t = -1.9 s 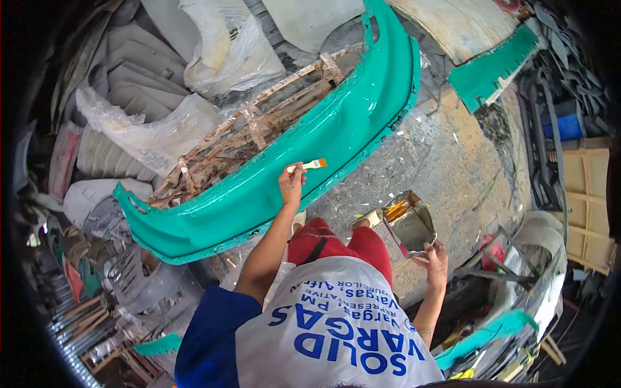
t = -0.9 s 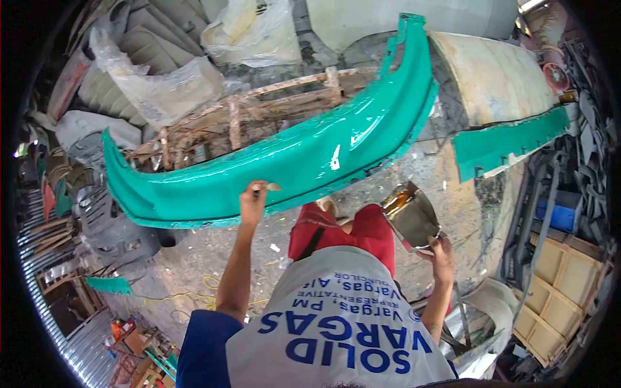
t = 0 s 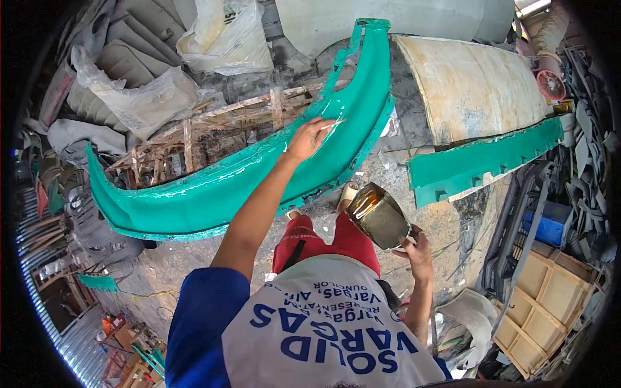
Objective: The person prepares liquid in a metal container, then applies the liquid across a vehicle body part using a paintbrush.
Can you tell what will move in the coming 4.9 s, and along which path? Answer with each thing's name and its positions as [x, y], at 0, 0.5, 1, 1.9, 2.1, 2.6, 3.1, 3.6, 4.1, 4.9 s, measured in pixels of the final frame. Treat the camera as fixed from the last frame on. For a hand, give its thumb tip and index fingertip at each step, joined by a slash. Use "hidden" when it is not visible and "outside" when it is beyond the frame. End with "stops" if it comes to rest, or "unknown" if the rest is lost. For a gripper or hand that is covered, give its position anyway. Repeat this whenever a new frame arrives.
small paintbrush with pale handle: [332, 124] [350, 166] [342, 167] [326, 169] [351, 143] [304, 185] [351, 128] [345, 136] [375, 85] [364, 104]
cut-open metal can: [378, 216] [384, 199] [364, 182] [409, 206] [415, 203] [412, 205] [396, 242] [409, 215] [427, 184] [418, 183]
left hand: [330, 129]/[336, 121] [339, 171]/[347, 162] [337, 170]/[342, 165] [329, 163]/[329, 165] [350, 141]/[350, 143] [304, 188]/[307, 187] [346, 132]/[352, 131] [343, 132]/[345, 133] [374, 85]/[374, 86] [366, 96]/[365, 98]
right hand: [403, 238]/[409, 226] [408, 219]/[414, 208] [386, 202]/[395, 197] [426, 232]/[428, 225] [435, 229]/[438, 220] [431, 231]/[432, 221] [406, 274]/[410, 264] [425, 244]/[429, 235] [451, 208]/[452, 198] [444, 207]/[443, 198]

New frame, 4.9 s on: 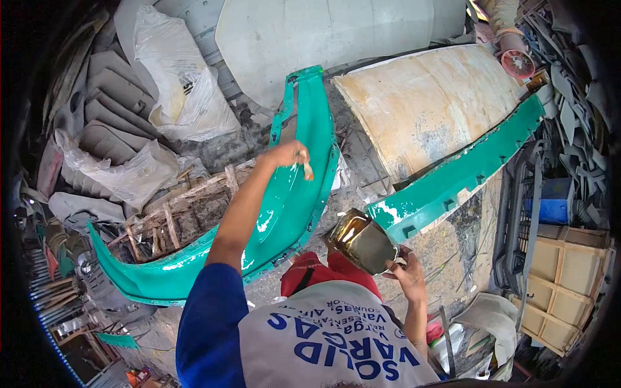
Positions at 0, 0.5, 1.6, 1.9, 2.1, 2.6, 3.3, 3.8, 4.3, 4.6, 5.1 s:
small paintbrush with pale handle: [307, 167] [303, 192] [299, 167] [299, 199] [306, 177] [307, 185] [307, 119] [310, 123] [310, 103] [303, 135] [269, 223]
cut-open metal can: [363, 242] [355, 243] [338, 194] [361, 208] [371, 218] [380, 237] [375, 249] [390, 234] [385, 233] [384, 240] [349, 255]
left hand: [306, 159]/[307, 161] [295, 203]/[302, 196] [292, 172]/[296, 167] [292, 206]/[300, 197] [302, 171]/[305, 174] [296, 200]/[305, 191] [305, 123]/[306, 120] [308, 128]/[309, 123] [307, 106]/[309, 102] [300, 138]/[302, 131] [264, 229]/[268, 222]
right hand: [390, 262]/[396, 248] [376, 264]/[384, 254] [360, 207]/[372, 203] [384, 226]/[391, 218] [397, 239]/[402, 227] [403, 260]/[408, 250] [397, 273]/[401, 261] [414, 257]/[418, 245] [410, 253]/[415, 241] [408, 262]/[412, 249] [374, 279]/[380, 263]

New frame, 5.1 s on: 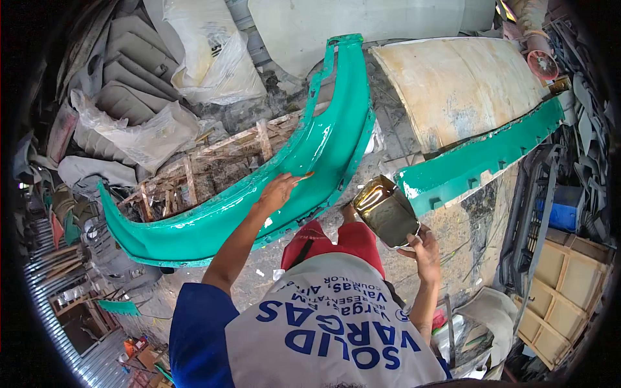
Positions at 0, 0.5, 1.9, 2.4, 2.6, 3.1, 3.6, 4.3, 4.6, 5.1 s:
small paintbrush with pale handle: [301, 178] [281, 205] [268, 229] [279, 208] [277, 216] [247, 228] [256, 232] [244, 236] stops
cut-open metal can: [385, 211] [364, 235] [349, 244] [345, 242] [346, 243] [342, 241] [330, 234] [275, 232] [267, 236] [277, 233]
left hand: [295, 184]/[299, 176] [277, 208]/[279, 207] [257, 235]/[267, 230] [271, 215]/[282, 208] [269, 222]/[281, 215] [240, 236]/[250, 232] [249, 234]/[255, 231] [243, 240]/[247, 235] [243, 241]/[244, 237] [236, 237]/[238, 236]
right hand: [411, 236]/[414, 223] [384, 261]/[389, 251] [366, 271]/[375, 260] [363, 269]/[372, 257] [364, 270]/[372, 260] [361, 268]/[370, 256] [348, 257]/[361, 246] [291, 244]/[307, 225] [281, 245]/[295, 225] [291, 245]/[302, 226]

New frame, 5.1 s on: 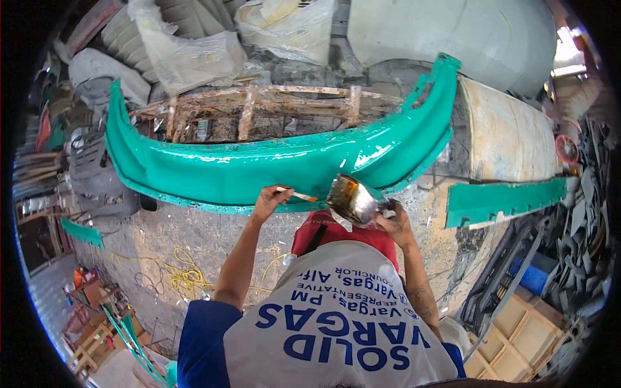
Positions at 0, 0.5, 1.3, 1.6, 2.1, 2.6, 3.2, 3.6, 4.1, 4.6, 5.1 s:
small paintbrush with pale handle: [297, 195] [310, 182] [275, 196] [323, 182] [305, 182] [360, 162] [366, 169] [361, 169] [377, 187] [351, 158] [340, 183]
cut-open metal can: [355, 202] [395, 211] [408, 209] [412, 206] [427, 224] [435, 249] [437, 254] [425, 252] [384, 199] [369, 191] [387, 242]
left hand: [291, 192]/[292, 192] [313, 188]/[306, 188] [273, 185]/[269, 189] [317, 176]/[314, 180] [305, 179]/[303, 179] [352, 174]/[359, 166] [362, 179]/[370, 171] [351, 178]/[359, 174] [368, 188]/[379, 185] [343, 153]/[346, 153] [334, 183]/[338, 183]
right hand: [373, 218]/[381, 202] [415, 230]/[417, 224] [429, 228]/[428, 222] [430, 230]/[431, 224] [442, 249]/[441, 242] [446, 272]/[446, 265] [448, 276]/[448, 268] [434, 278]/[436, 270] [397, 222]/[403, 220] [380, 213]/[385, 217] [392, 269]/[397, 269]

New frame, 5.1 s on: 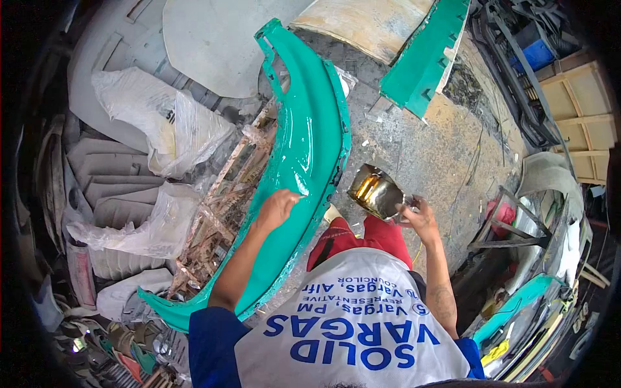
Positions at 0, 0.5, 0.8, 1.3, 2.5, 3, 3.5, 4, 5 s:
small paintbrush with pale handle: [299, 197] [300, 159] [308, 176] [307, 194] [298, 202] [264, 239] [308, 182] [328, 169] [287, 246]
cut-open metal can: [376, 192] [407, 197] [412, 194] [407, 193] [381, 194] [347, 190] [331, 178] [347, 161] [329, 134]
left hand: [295, 202]/[299, 198] [299, 166]/[300, 165] [304, 182]/[312, 175] [299, 202]/[310, 196] [291, 215]/[299, 206] [265, 243]/[264, 239] [315, 185]/[313, 181] [332, 172]/[331, 168] [289, 243]/[286, 242]
right hand: [399, 207]/[411, 197] [430, 215]/[437, 208] [434, 213]/[438, 206] [430, 211]/[435, 204] [408, 209]/[414, 198] [374, 195]/[382, 179] [354, 175]/[359, 162] [365, 156]/[363, 138] [356, 122]/[354, 113]

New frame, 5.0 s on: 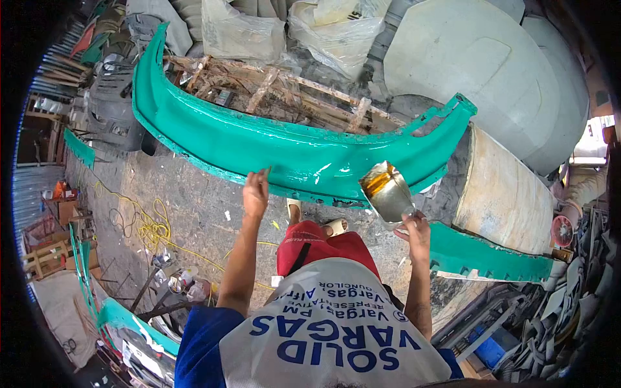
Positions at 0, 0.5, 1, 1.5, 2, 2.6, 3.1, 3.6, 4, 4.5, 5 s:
small paintbrush with pale handle: [263, 176] [266, 173] [289, 177] [314, 190] [288, 178] [265, 166] [264, 163] [343, 170] [351, 158] [354, 143] [417, 135]
cut-open metal can: [386, 192] [402, 205] [404, 205] [403, 205] [389, 201] [359, 188] [355, 185] [352, 185] [379, 187] [391, 201] [405, 250]
left hand: [267, 177]/[267, 174] [264, 175]/[267, 171] [282, 178]/[285, 173] [318, 193]/[321, 189] [295, 190]/[297, 182] [262, 169]/[271, 169] [256, 166]/[258, 165] [337, 178]/[343, 178] [342, 144]/[342, 147] [343, 136]/[343, 135] [421, 141]/[414, 137]
right hand: [405, 217]/[410, 211] [419, 230]/[424, 222] [425, 229]/[427, 221] [422, 229]/[425, 223] [409, 223]/[413, 217] [380, 212]/[389, 202] [371, 206]/[382, 199] [360, 204]/[375, 201] [381, 210]/[394, 210] [393, 229]/[398, 231] [403, 276]/[411, 274]

